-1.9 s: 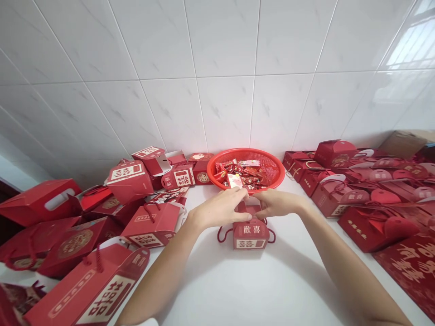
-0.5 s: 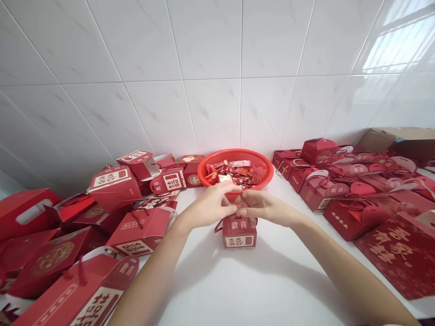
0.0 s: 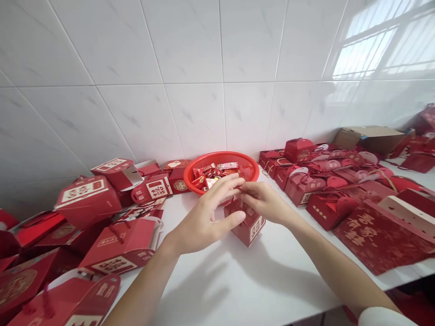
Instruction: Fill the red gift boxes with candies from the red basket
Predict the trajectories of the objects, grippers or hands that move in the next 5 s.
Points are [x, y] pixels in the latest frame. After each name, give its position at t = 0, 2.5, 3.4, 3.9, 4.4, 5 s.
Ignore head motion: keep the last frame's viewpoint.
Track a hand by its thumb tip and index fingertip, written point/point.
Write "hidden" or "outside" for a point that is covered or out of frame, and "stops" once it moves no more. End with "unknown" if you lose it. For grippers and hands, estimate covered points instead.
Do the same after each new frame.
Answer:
red gift box with cord handles: [245, 222] [316, 146] stops
red gift box with slotted flaps: [88, 202] [88, 202] [97, 203] [205, 185] [219, 213] [226, 226]
left hand: [245, 212]/[245, 180] [231, 202]/[235, 197] [119, 173]/[113, 179] [196, 210]/[187, 150] [217, 208]/[216, 181] [195, 213]/[216, 208]
right hand: [243, 198]/[244, 202] [301, 130]/[310, 125] [211, 180]/[213, 183] [225, 168]/[218, 174] [228, 195]/[220, 196] [225, 213]/[222, 205]

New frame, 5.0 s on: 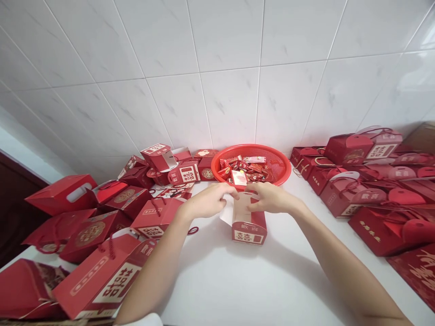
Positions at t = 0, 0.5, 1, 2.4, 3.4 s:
red gift box with slotted flaps: [248, 220] [251, 220] [250, 229] [243, 228] [243, 228]
handful of red wrapped candies: hidden hidden hidden [255, 161] [269, 150]
left hand: [220, 202]/[240, 200] [218, 210]/[240, 195] unknown
right hand: [249, 208]/[247, 199] [278, 211]/[258, 199] [272, 223]/[252, 202] [260, 158]/[260, 157] [265, 151]/[269, 153]

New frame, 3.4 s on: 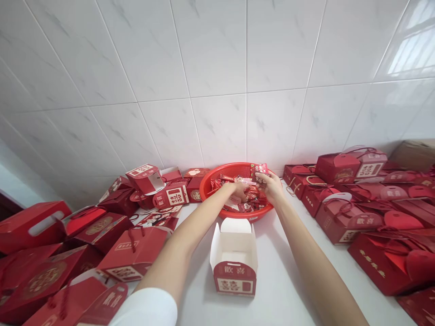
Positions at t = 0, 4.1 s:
left hand: [245, 203]/[252, 194] [255, 192]/[252, 191]

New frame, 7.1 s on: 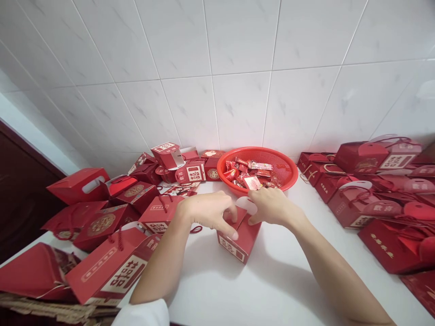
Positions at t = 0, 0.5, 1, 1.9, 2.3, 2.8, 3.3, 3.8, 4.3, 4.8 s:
red gift box with slotted flaps: [240, 234] [238, 236] [236, 235] [247, 235] [253, 237] [257, 226] [286, 233] [331, 149] [333, 155] [335, 155]
left hand: [236, 239]/[229, 231] [237, 236]/[233, 233] [231, 229]/[228, 213] [253, 231]/[244, 213] [253, 228]/[246, 218] [258, 218]/[249, 217] [270, 237]/[250, 231] [289, 268]/[288, 267] [289, 261]/[289, 262] [290, 277]/[290, 272]
right hand: [251, 222]/[256, 210] [252, 225]/[255, 215] [251, 237]/[250, 227] [259, 234]/[253, 226] [255, 244]/[251, 225] [251, 244]/[258, 214] [282, 234]/[283, 209] [321, 140]/[337, 130] [319, 147]/[337, 139] [277, 144]/[278, 140]

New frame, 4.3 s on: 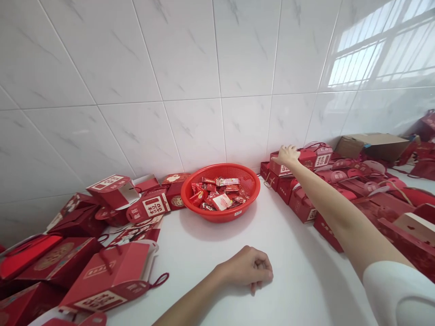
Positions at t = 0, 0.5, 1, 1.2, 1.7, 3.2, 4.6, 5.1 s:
small red gift box with cord handles: [149, 207] [149, 207] [149, 207] [148, 208] [146, 192] hidden [225, 255] [229, 256]
red gift box with cream label: [113, 193] [113, 193] [113, 193] [113, 193] [75, 209] [83, 214] stops
left hand: [268, 280]/[269, 280] [271, 299]/[271, 291] [153, 198]/[152, 199] [139, 215]/[138, 212] [133, 190]/[133, 188] unknown
right hand: [272, 158]/[283, 150] [236, 163]/[236, 159] [192, 320]/[192, 320] outside [191, 324]/outside unknown

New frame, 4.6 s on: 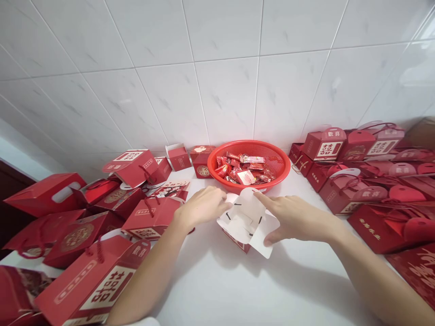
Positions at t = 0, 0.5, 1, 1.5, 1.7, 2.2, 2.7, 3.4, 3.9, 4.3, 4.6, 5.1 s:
small red gift box with cord handles: [245, 224] [248, 225] [249, 218] [245, 221] [245, 221] [245, 221] [245, 221] [245, 221] [245, 221] [237, 254] [236, 255] [232, 229]
red plastic candy basket: [249, 166] [249, 166] [249, 166] [247, 162] [247, 162] [247, 164] [247, 166] [246, 162] [246, 157] [237, 155] [243, 159] [244, 166]
left hand: [234, 207]/[219, 215] [236, 247]/[235, 214] [238, 210]/[238, 189] unknown
right hand: [268, 242]/[252, 198] [268, 245]/[263, 207] [268, 193]/[269, 183] [262, 177]/[264, 187] [261, 176]/[263, 186] [259, 182]/[263, 191] [255, 188]/[259, 196] [248, 188]/[254, 191] [250, 182]/[252, 187] [237, 261]/[238, 247] [238, 280]/[253, 255] [237, 243]/[248, 242]

